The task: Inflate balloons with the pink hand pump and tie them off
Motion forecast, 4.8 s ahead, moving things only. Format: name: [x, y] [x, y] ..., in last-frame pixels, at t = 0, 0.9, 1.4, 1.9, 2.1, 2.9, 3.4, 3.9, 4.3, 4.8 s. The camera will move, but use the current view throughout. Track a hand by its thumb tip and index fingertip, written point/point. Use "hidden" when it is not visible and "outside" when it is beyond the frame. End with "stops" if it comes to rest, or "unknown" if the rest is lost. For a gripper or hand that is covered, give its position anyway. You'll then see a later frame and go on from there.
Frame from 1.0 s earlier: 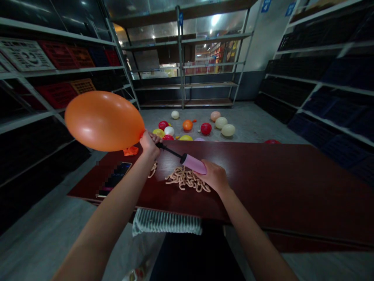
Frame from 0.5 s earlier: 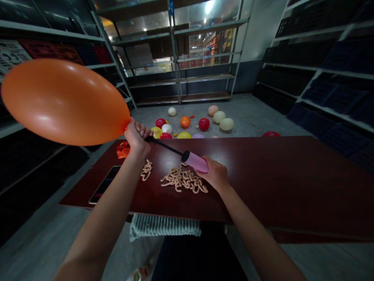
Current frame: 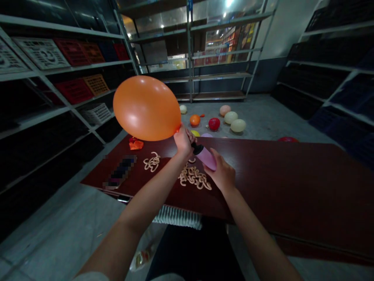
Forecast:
orange balloon with printed design: [147, 108] [10, 132] [36, 141] [120, 116] [170, 115] [205, 124] [229, 121] [217, 122] [204, 120] [194, 124]
pink hand pump: [205, 156] [183, 162] [144, 155] [141, 158] stops
beige tie string: hidden hidden hidden hidden hidden [190, 161] [187, 154] [196, 135] [201, 136] [198, 135]
left hand: [183, 123]/[187, 136] [103, 141]/[108, 158] [98, 154]/[91, 168] [144, 159]/[138, 161] [162, 160]/[158, 162] [190, 145]/[191, 141] [196, 144]/[194, 144] [196, 136]/[195, 134] [203, 143]/[206, 139] [197, 140]/[202, 140]
right hand: [207, 164]/[210, 150] [176, 168]/[165, 162] [142, 164]/[131, 167] [146, 165]/[130, 157] [164, 161]/[154, 150] [198, 143]/[198, 143] [208, 140]/[206, 140] [205, 139]/[204, 139] [201, 142]/[201, 142] [206, 138]/[202, 131]

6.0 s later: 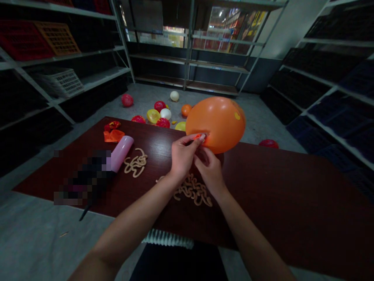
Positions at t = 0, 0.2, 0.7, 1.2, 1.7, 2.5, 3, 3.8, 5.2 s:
orange balloon with printed design: [216, 124] [216, 124] [206, 112] [214, 114] [208, 122] [214, 123] stops
beige tie string: [202, 138] [206, 144] [226, 155] [209, 159] [206, 159] [202, 150] [198, 147] [205, 146] [202, 142]
left hand: [204, 136]/[203, 134] [210, 142]/[210, 139] [217, 153]/[223, 157] [204, 144]/[205, 143] [205, 152]/[208, 153] [211, 148]/[209, 154] [214, 147]/[208, 156] [199, 134]/[197, 150] [210, 142]/[207, 142]
right hand: [193, 154]/[193, 146] [196, 154]/[197, 148] [227, 143]/[226, 148] [213, 146]/[209, 149] [216, 147]/[214, 154] [212, 154]/[208, 152] [212, 150]/[208, 149] [207, 149]/[203, 153] [203, 153]/[201, 149]

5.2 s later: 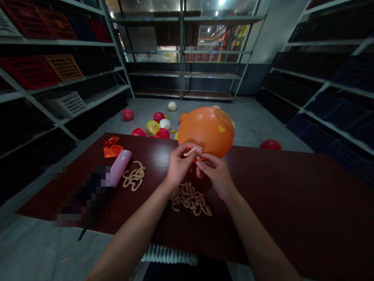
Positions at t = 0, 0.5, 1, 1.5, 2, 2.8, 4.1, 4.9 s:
orange balloon with printed design: [206, 132] [211, 133] [216, 135] [208, 131] [209, 130] [210, 134] [213, 134] [213, 132]
beige tie string: [193, 151] [196, 151] [194, 149] [195, 150] [207, 156] [201, 153] [194, 152] [189, 152]
left hand: [201, 150]/[200, 150] [204, 151]/[203, 150] [202, 147]/[200, 154] [201, 151]/[194, 149] [206, 157]/[205, 155] [203, 153]/[199, 147] [193, 144]/[190, 149] [183, 140]/[175, 138]
right hand: [196, 162]/[195, 158] [197, 159]/[195, 156] [197, 159]/[194, 157] [202, 156]/[200, 159] [211, 154]/[208, 156] [205, 156]/[203, 156] [199, 159]/[197, 163] [194, 163]/[192, 168]

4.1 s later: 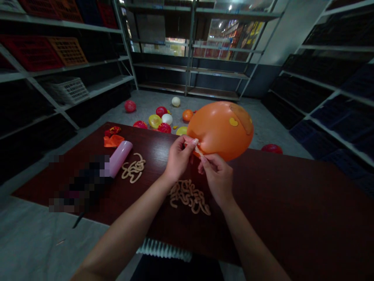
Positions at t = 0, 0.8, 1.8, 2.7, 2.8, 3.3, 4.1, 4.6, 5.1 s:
orange balloon with printed design: [220, 131] [220, 131] [213, 130] [168, 129] stops
pink hand pump: [117, 160] [117, 160] [117, 160] [117, 160] [117, 160] [116, 163] [146, 167] [160, 152] [163, 152]
beige tie string: [198, 149] [192, 149] [191, 148] [156, 107] [152, 102] [128, 74] hidden hidden hidden
orange balloon with printed design: [113, 141] [113, 141] [113, 141] [113, 141] [113, 141] [113, 141] [113, 141] [113, 141] [122, 140]
left hand: [198, 141]/[194, 146] [188, 136]/[179, 132] [185, 136]/[177, 136] [197, 121]/[199, 113] [182, 130]/[183, 121] [112, 179]/[107, 166] [121, 192]/[130, 174] [99, 145]/[102, 135] [121, 138]/[121, 139]
right hand: [202, 156]/[200, 161] [196, 161]/[194, 165] [200, 158]/[196, 159] [200, 162]/[194, 158] [197, 164]/[190, 160] [175, 176]/[168, 173] [144, 173]/[137, 158] [149, 163]/[161, 151] [149, 162]/[163, 152]

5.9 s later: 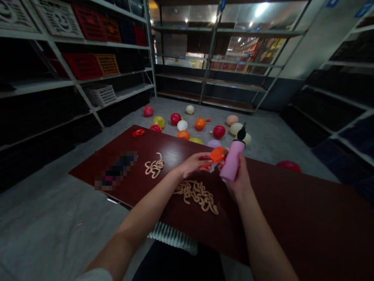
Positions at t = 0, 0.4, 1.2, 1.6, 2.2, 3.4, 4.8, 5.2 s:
pink hand pump: [233, 158] [240, 158] [208, 179] [208, 181] [209, 180] [199, 172] [199, 167] [202, 166]
orange balloon with printed design: [217, 155] [223, 159] [166, 145] [168, 146] [173, 146] [162, 147] [152, 150] [143, 151]
left hand: [213, 162]/[215, 156] [214, 176]/[216, 179] [173, 139]/[176, 137] [177, 138]/[179, 139] [183, 139]/[185, 142] [173, 139]/[177, 139] [170, 142]/[175, 154] [161, 142]/[164, 152]
right hand: [237, 152]/[228, 154] [243, 152]/[231, 152] [204, 171]/[201, 168] [205, 171]/[200, 169] [205, 170]/[198, 172] [200, 183]/[199, 169] [202, 174]/[209, 171] [207, 172]/[212, 168]

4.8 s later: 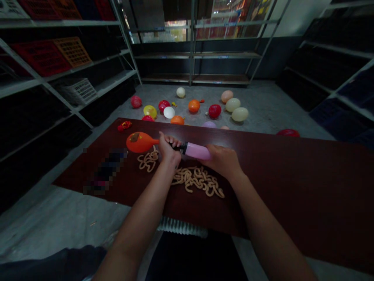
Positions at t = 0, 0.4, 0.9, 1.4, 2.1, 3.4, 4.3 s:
pink hand pump: [196, 151] [200, 150] [216, 146] [201, 151] [215, 144] [199, 146] [215, 147]
orange balloon with printed design: [140, 143] [128, 145] [125, 148] [143, 143] [120, 145] [130, 143] [125, 143]
left hand: [159, 129]/[166, 142] [149, 131]/[154, 142] [151, 133]/[152, 144] [169, 133]/[172, 146] [148, 130]/[149, 141] [159, 130]/[163, 143] [155, 130]/[158, 145]
right hand: [201, 158]/[208, 154] [206, 155]/[211, 149] [223, 150]/[226, 143] [207, 157]/[211, 153] [222, 147]/[225, 139] [208, 151]/[211, 145] [220, 152]/[226, 148]

